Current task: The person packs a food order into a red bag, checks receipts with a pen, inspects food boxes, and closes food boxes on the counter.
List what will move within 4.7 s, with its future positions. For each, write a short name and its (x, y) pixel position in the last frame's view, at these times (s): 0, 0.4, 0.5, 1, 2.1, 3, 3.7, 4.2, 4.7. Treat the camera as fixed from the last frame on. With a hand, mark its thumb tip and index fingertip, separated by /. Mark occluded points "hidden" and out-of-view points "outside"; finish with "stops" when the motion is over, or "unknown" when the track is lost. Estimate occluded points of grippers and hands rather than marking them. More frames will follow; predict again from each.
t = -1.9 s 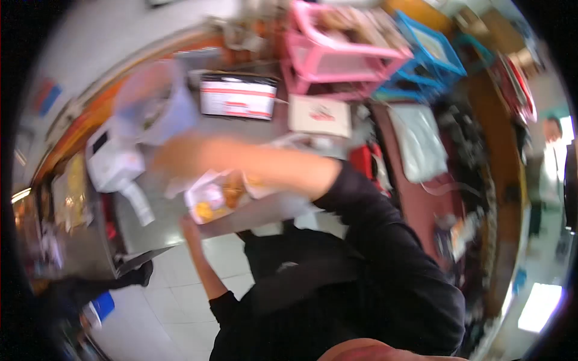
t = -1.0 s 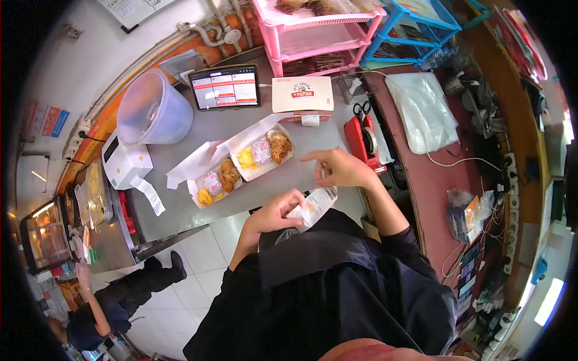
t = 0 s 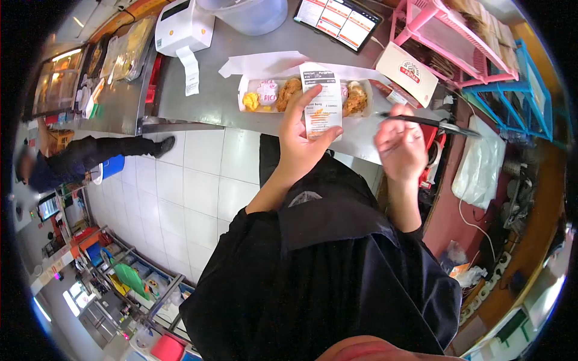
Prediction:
paper order receipt: (322, 101) (310, 85) (311, 82) (319, 77) (309, 78) (207, 72) (165, 44) outside hidden
black pen: (428, 123) (360, 134) (359, 130) (367, 129) (353, 142) outside outside outside hidden
left hand: (340, 129)/(321, 87) (332, 115)/(307, 72) (331, 110)/(306, 68) (335, 105)/(316, 63) (333, 118)/(315, 68) (240, 98)/(209, 69) (185, 43)/(164, 37) outside unknown
right hand: (411, 126)/(392, 108) (326, 114)/(328, 105) (326, 107)/(328, 100) (331, 107)/(332, 99) (322, 124)/(329, 115) outside outside outside unknown

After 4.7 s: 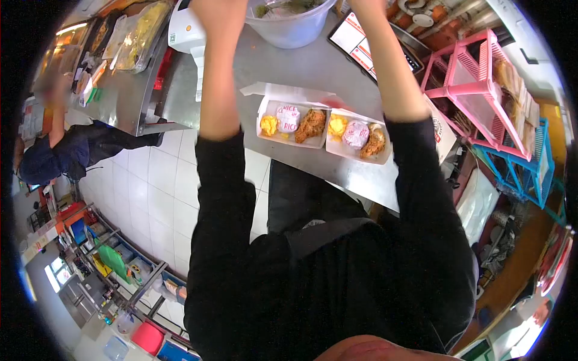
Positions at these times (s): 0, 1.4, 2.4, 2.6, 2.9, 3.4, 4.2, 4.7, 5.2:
paper order receipt: hidden (335, 161) (413, 99) (413, 97) (413, 98) (414, 98) (421, 97) (438, 113) (275, 107)
black pen: hidden (386, 251) (444, 124) (432, 104) (427, 103) hidden hidden hidden hidden
brown sauce packet: hidden hidden hidden hidden hidden hidden hidden (462, 163) (353, 157)
brown sauce packet: hidden hidden hidden hidden hidden hidden hidden (483, 177) (364, 163)

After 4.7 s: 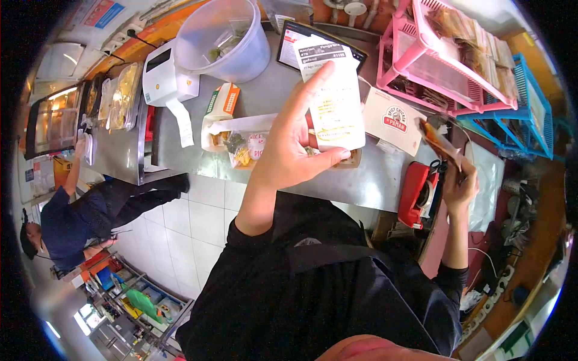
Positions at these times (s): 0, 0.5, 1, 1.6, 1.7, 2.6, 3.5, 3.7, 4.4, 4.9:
paper order receipt: (332, 95) (213, 134) (188, 173) (226, 161) (231, 156) (242, 148) (333, 101) (297, 103) (289, 95) (288, 124)
black pen: hidden hidden hidden (272, 168) (270, 190) (264, 232) (549, 121) (542, 111) hidden (428, 174)
brown sauce packet: (438, 140) (322, 167) (312, 161) stops
brown sauce packet: (443, 144) (317, 167) (301, 162) (244, 140) stops
orange sauce packet: hidden hidden hidden hidden hidden hidden hidden hidden (552, 110) (380, 175)
left hand: (344, 149)/(323, 65) (219, 164)/(182, 125) (193, 197)/(162, 171) (213, 205)/(180, 168) (217, 204)/(185, 163) (230, 203)/(196, 158) (381, 170)/(401, 87) (347, 161)/(348, 75) (307, 163)/(279, 72) (295, 203)/(271, 124)
right hand: (450, 161)/(457, 156) (334, 174)/(326, 164) (308, 163)/(301, 154) (261, 156)/(259, 164) (261, 183)/(258, 180) (241, 218)/(233, 212) (544, 127)/(546, 123) (536, 120)/(538, 115) (555, 118)/(556, 117) (419, 175)/(421, 175)

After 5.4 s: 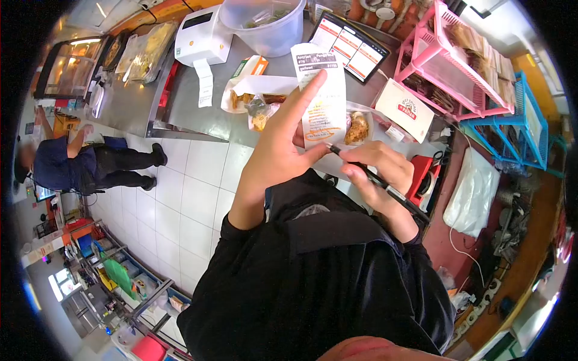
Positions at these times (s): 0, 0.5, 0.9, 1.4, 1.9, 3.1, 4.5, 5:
red chicken meal box: (352, 128) (352, 128) (352, 128) (352, 128) (341, 127) (331, 134) (335, 145) (336, 139)
red chicken meal box: (265, 110) (265, 110) (265, 110) (266, 116) (248, 109) stops
paper order receipt: (322, 97) (327, 101) (347, 73) (353, 97) stops
black pen: (377, 181) (413, 176) (447, 166) (451, 136) hidden hidden hidden hidden
left hand: (327, 146)/(323, 72) (340, 136)/(347, 76) (345, 66)/(348, 42) (243, 88)/(250, 82) (315, 110)/(323, 98) (303, 125)/(301, 113) (306, 137)/(302, 130) (312, 156)/(326, 116)
right hand: (341, 167)/(347, 154) (391, 145)/(395, 142) (448, 178)/(451, 175) (437, 154)/(440, 150) (374, 124)/(379, 108) (362, 132)/(358, 116) (361, 134)/(362, 129) (360, 154)/(347, 125)

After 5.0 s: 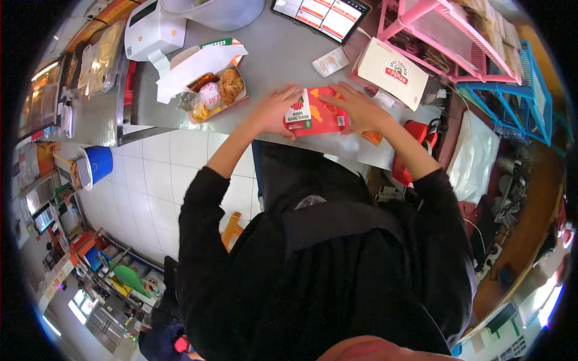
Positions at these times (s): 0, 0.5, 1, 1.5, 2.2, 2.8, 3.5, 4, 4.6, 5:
left hand: (290, 136)/(300, 89) (288, 132)/(305, 88) (299, 135)/(307, 92) (301, 139)/(315, 100) (294, 133)/(313, 99) (311, 139)/(317, 102) (319, 133)/(320, 115) (317, 133)/(321, 118) (306, 135)/(322, 122) (322, 100)/(322, 80)
right hand: (345, 128)/(326, 97) (345, 126)/(322, 97) (330, 137)/(323, 100) (345, 119)/(349, 114) (341, 131)/(324, 103) (327, 126)/(334, 99) (417, 175)/(422, 176) (405, 195)/(404, 196) (320, 133)/(337, 134) (350, 137)/(357, 137)

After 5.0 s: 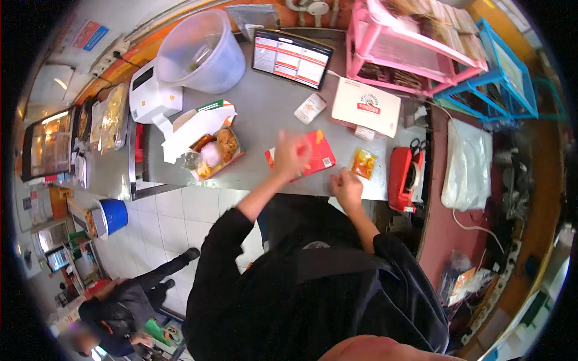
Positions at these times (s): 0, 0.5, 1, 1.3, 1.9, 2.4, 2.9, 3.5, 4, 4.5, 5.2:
red chicken meal box: (305, 155) (305, 155) (303, 156) (302, 155) (298, 157) (296, 157) (282, 105) stops
red chicken meal box: (213, 153) (213, 153) (213, 153) (213, 153) (213, 153) (214, 153) (225, 168) (292, 174) (289, 172) (290, 175) (290, 169)
paper order receipt: (310, 108) (316, 152) (315, 159) (316, 155) (313, 159) (311, 154) (295, 100) stops
left hand: (306, 147)/(303, 129) (315, 145)/(313, 130) (313, 165)/(307, 143) (314, 162)/(306, 141) (313, 165)/(294, 132) (225, 159)/(223, 166) (237, 185)/(211, 187) (253, 176)/(261, 159) (260, 173)/(258, 163) (262, 186)/(263, 172) (261, 172)/(260, 168)
right hand: (338, 176)/(344, 175) (409, 189)/(412, 188) (410, 219)/(408, 216) (397, 213)/(399, 213) (306, 155)/(318, 139) (322, 152)/(330, 154) (279, 145)/(280, 110) (333, 164)/(320, 152) (320, 159)/(315, 146) (318, 169)/(318, 151) (316, 149)/(318, 145)

